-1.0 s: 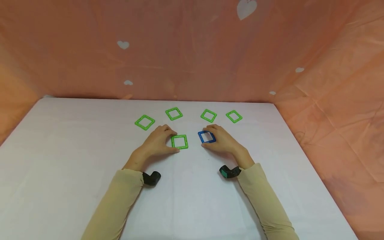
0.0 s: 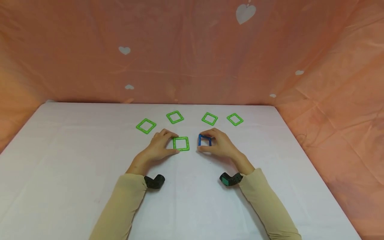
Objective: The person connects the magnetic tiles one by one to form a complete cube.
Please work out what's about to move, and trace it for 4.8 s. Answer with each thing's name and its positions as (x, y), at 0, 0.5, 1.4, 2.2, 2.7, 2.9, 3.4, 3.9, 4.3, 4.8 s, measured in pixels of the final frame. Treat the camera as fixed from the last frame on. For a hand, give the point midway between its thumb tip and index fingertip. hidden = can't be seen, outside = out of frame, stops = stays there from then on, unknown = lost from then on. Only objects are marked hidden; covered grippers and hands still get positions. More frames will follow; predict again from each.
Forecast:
blue and brown square magnetic tile: (205, 141) (200, 139) (193, 137) (191, 138) (193, 137) (193, 136) (191, 135) (189, 133) (186, 133) (183, 132)
right hand: (198, 142) (194, 136) (192, 133) (191, 134) (194, 135) (194, 135) (194, 133) (192, 131) (188, 129) (186, 128)

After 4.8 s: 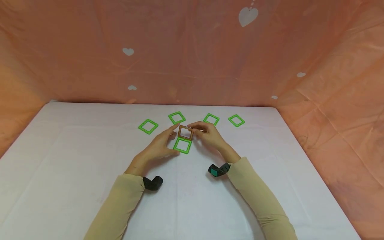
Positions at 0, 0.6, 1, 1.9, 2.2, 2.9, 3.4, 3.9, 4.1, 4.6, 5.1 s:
green square magnetic tile: (177, 118) (177, 118) (177, 118) (177, 118) (177, 118) (177, 120) (180, 121) (186, 123) (190, 121) (193, 122) (195, 123)
right hand: (188, 129) (184, 127) (184, 127) (182, 118) (181, 117) (173, 119) (178, 120) (184, 123) (188, 122) (192, 123) (193, 125)

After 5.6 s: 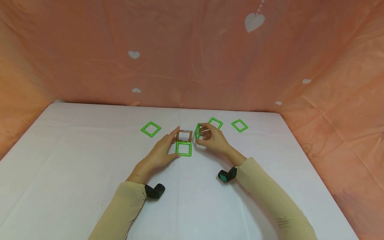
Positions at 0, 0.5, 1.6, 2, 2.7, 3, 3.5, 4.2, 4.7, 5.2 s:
green square magnetic tile: (198, 133) (197, 137) (194, 145) (193, 144) (194, 144) (194, 144) (195, 142) (194, 140) stops
right hand: (195, 133) (194, 137) (192, 146) (191, 146) (190, 142) (190, 141) (192, 141) (192, 141) (192, 138) (193, 136)

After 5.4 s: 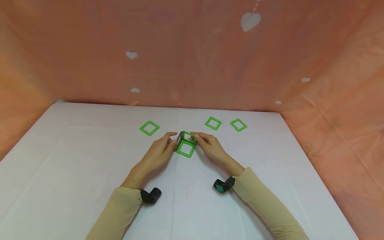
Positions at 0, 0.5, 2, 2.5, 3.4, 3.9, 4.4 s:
green square magnetic tile: (214, 123) (214, 123) (214, 123) (214, 123) (212, 128) (210, 129) (207, 132)
right hand: (190, 135) (190, 134) (202, 126) (209, 124) (209, 127) (207, 128) (204, 129)

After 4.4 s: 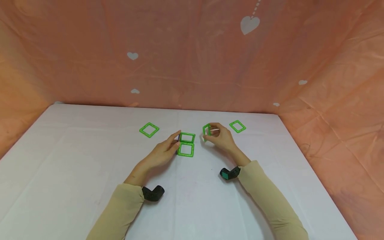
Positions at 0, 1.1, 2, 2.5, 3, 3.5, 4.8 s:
green square magnetic tile: (206, 133) (203, 139) (197, 145) (195, 145) stops
right hand: (204, 130) (201, 138) (195, 145) (193, 144) (193, 143) (192, 142) (191, 139)

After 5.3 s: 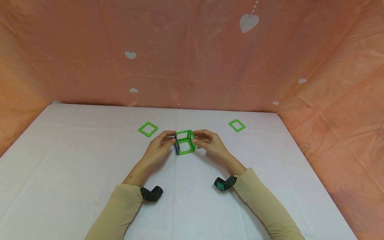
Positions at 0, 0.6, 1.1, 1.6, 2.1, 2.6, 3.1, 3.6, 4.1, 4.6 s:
blue and brown square magnetic tile: (177, 144) (178, 146) (182, 147) (185, 150) stops
green square magnetic tile: (193, 140) (192, 138) (190, 136) (187, 134) stops
right hand: (190, 138) (191, 136) (191, 136) (188, 135) (188, 136) (189, 135) (197, 130) (208, 124) (223, 120) (227, 119)

